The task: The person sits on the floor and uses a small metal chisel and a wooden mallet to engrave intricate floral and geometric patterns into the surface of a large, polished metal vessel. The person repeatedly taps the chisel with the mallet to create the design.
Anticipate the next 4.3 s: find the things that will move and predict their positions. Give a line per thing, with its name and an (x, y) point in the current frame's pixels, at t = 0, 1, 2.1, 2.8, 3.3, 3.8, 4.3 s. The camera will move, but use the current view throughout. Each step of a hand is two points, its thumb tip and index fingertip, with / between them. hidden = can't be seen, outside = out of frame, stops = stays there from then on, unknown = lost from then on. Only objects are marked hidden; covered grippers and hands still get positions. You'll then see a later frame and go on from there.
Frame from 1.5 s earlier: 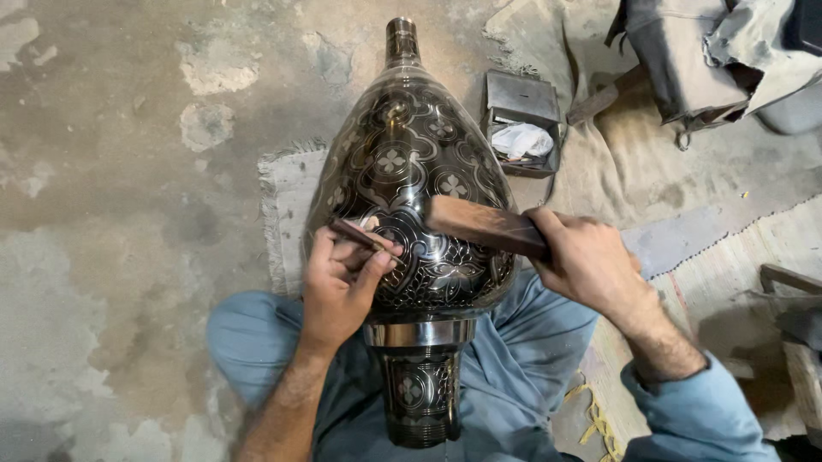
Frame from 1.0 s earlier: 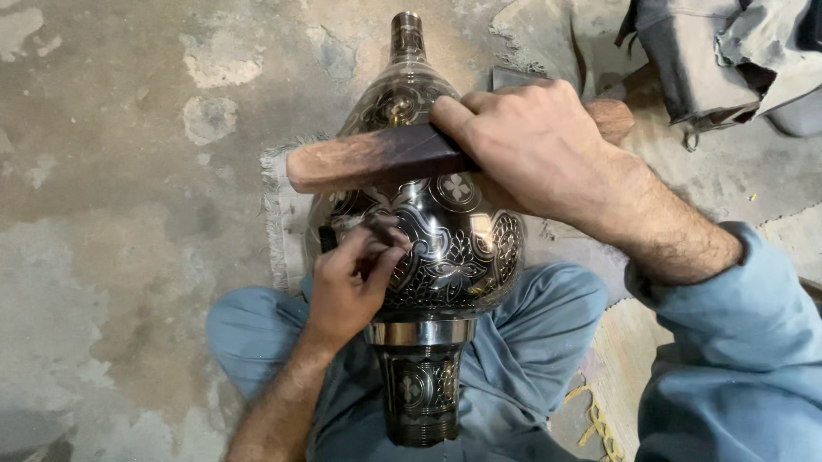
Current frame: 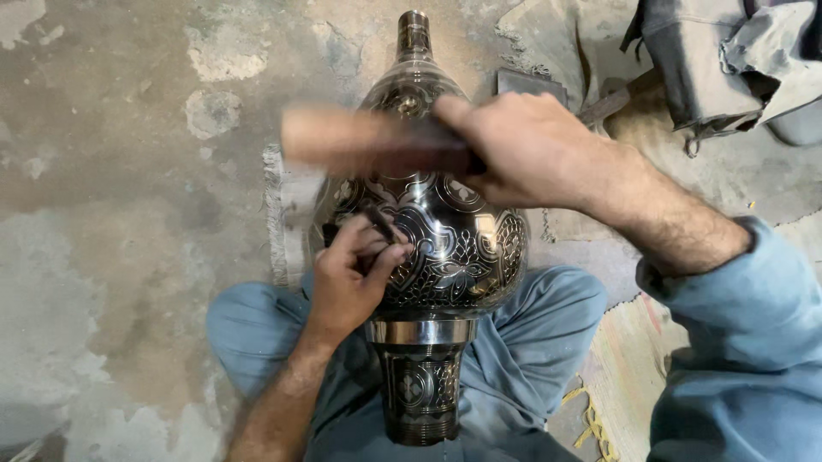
small dark metal chisel: (383, 226) (387, 224) (413, 199) (414, 211) (348, 215) (353, 225) (372, 222)
wooden stick mallet: (430, 146) (430, 164) (474, 145) (481, 149) (503, 192) (433, 133) (400, 140)
left hand: (398, 246)/(389, 219) (403, 243)/(400, 213) (411, 234)/(410, 187) (416, 243)/(409, 196) (364, 240)/(357, 207) (372, 248)/(357, 217) (378, 251)/(379, 216)
right hand: (471, 172)/(456, 128) (469, 202)/(460, 131) (518, 170)/(503, 129) (512, 176)/(510, 140) (518, 229)/(522, 186) (459, 173)/(467, 128) (421, 181)/(417, 132)

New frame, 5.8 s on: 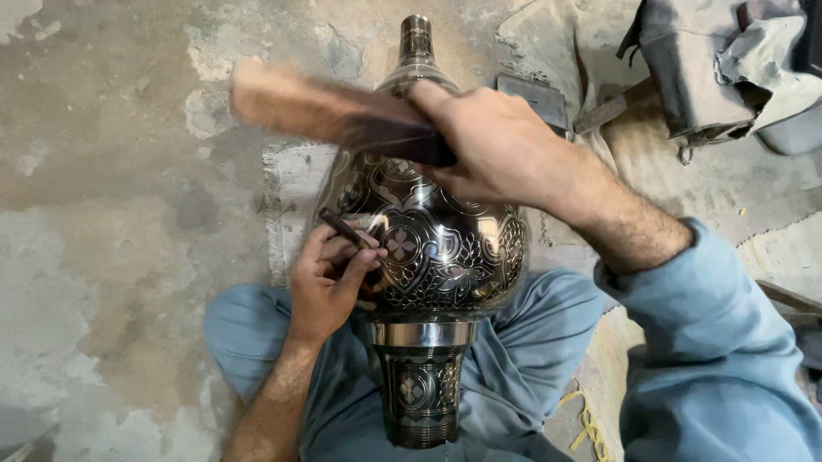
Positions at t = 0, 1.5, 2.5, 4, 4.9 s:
small dark metal chisel: (348, 232) (486, 244) (459, 243) (436, 228) (311, 254)
wooden stick mallet: (385, 124) (523, 268) (550, 258) (523, 161) (499, 164)
left hand: (369, 252)/(359, 227) (456, 264)/(494, 231) (450, 268)/(485, 241) (432, 255)/(438, 212) (347, 260)/(321, 247)
right hand: (431, 165)/(423, 112) (529, 299)/(541, 273) (547, 272)/(571, 255) (543, 205)/(546, 171) (541, 180)/(538, 130)

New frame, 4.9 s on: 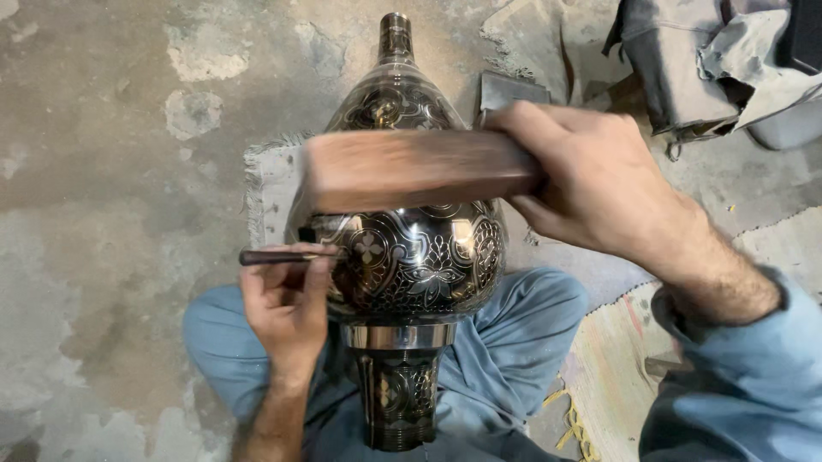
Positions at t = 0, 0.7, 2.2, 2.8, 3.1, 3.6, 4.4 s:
small dark metal chisel: (283, 257) (397, 257) (502, 280) (488, 252) (458, 256) hidden hidden
wooden stick mallet: (462, 166) (564, 298) (537, 303) (556, 252) (550, 229) (518, 283) (503, 311)
left hand: (320, 261)/(292, 249) (401, 286)/(404, 246) (468, 289)/(492, 275) (476, 276)/(487, 242) (455, 275)/(457, 244) (415, 311)/(421, 294) (423, 284)/(416, 258)
right hand: (506, 181)/(500, 130) (524, 326)/(551, 301) (499, 310)/(516, 305) (540, 278)/(563, 262) (571, 248)/(580, 227) (525, 260)/(548, 246) (569, 289)/(563, 256)

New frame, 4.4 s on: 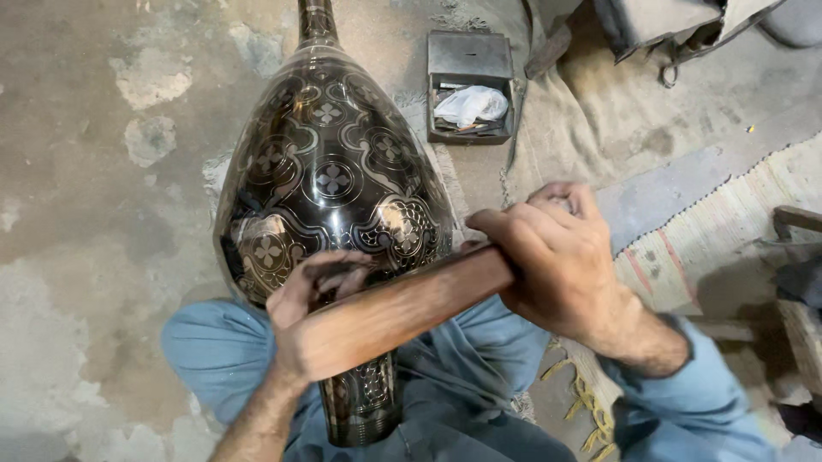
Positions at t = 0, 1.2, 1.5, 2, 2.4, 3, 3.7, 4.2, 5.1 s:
small dark metal chisel: hidden (439, 284) (433, 263) (401, 257) (375, 252) (339, 310) (364, 277) (382, 253) (436, 284)
wooden stick mallet: (430, 295) (520, 300) (494, 272) (520, 213) (481, 204) (405, 323) (436, 295) (484, 247) (510, 299)
left hand: (361, 276)/(346, 251) (405, 292)/(446, 283) (402, 282)/(436, 261) (392, 266)/(404, 232) (367, 277)/(365, 249) (369, 323)/(375, 286) (382, 312)/(372, 289) (379, 277)/(387, 237) (402, 295)/(438, 279)
right hand: (505, 261)/(484, 227) (463, 295)/(475, 297) (474, 291)/(492, 283) (497, 251)/(517, 219) (496, 232)/(505, 195) (401, 290)/(408, 271) (391, 278)/(404, 260) (458, 276)/(474, 232) (459, 294)/(467, 307)

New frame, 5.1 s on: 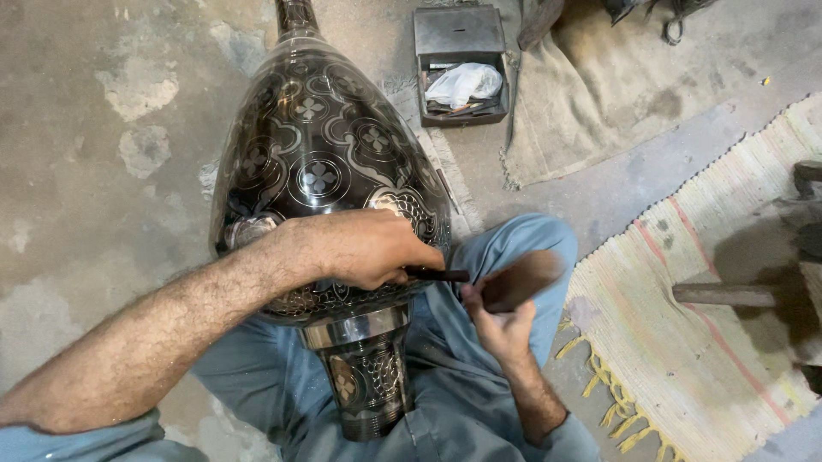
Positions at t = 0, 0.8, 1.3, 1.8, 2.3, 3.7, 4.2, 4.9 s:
small dark metal chisel: (438, 275) (421, 254) (380, 268) (340, 282) hidden (433, 280) (430, 282) hidden
wooden stick mallet: (516, 282) (548, 226) (486, 225) (433, 267) (427, 273) (485, 289) (491, 282) (537, 231)
left hand: (404, 289)/(439, 269) (397, 275)/(423, 247) (378, 275)/(385, 240) (356, 293)/(349, 276) (367, 301)/(361, 264) (396, 287)/(435, 271) (393, 283)/(432, 274) (383, 285)/(395, 254)
right hand: (464, 281)/(473, 293) (490, 256)/(504, 251) (522, 241)/(510, 209) (472, 243)/(446, 217) (471, 251)/(450, 210) (466, 288)/(482, 278) (466, 289)/(481, 284) (489, 267)/(501, 236)

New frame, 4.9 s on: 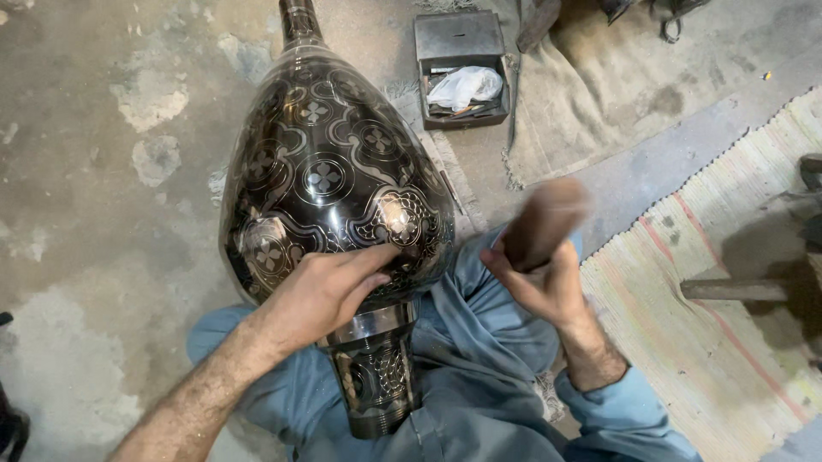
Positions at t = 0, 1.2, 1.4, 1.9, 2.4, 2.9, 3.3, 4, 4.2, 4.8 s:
small dark metal chisel: hidden (349, 324) (336, 320) (360, 301) (386, 281) (414, 259) (423, 272) (384, 289) (373, 293) (344, 305)
wooden stick mallet: (539, 227) (419, 316) (466, 220) (414, 283) (431, 248) (448, 247) (518, 260) (470, 243) (458, 246) (385, 313)
left hand: (388, 282)/(399, 251) (376, 297)/(372, 291) (361, 301)/(335, 297) (381, 305)/(378, 282) (363, 302)/(368, 288) (390, 282)/(408, 249) (394, 287)/(427, 261) (377, 287)/(386, 260) (367, 291)/(375, 265) (362, 312)/(356, 296)
right hand: (493, 263)/(503, 233) (392, 303)/(403, 276) (425, 228)/(432, 201) (374, 288)/(366, 263) (432, 229)/(425, 215) (444, 281)/(458, 251) (471, 281)/(489, 266) (486, 252)/(490, 233) (479, 254)/(470, 231) (424, 259)/(418, 247)

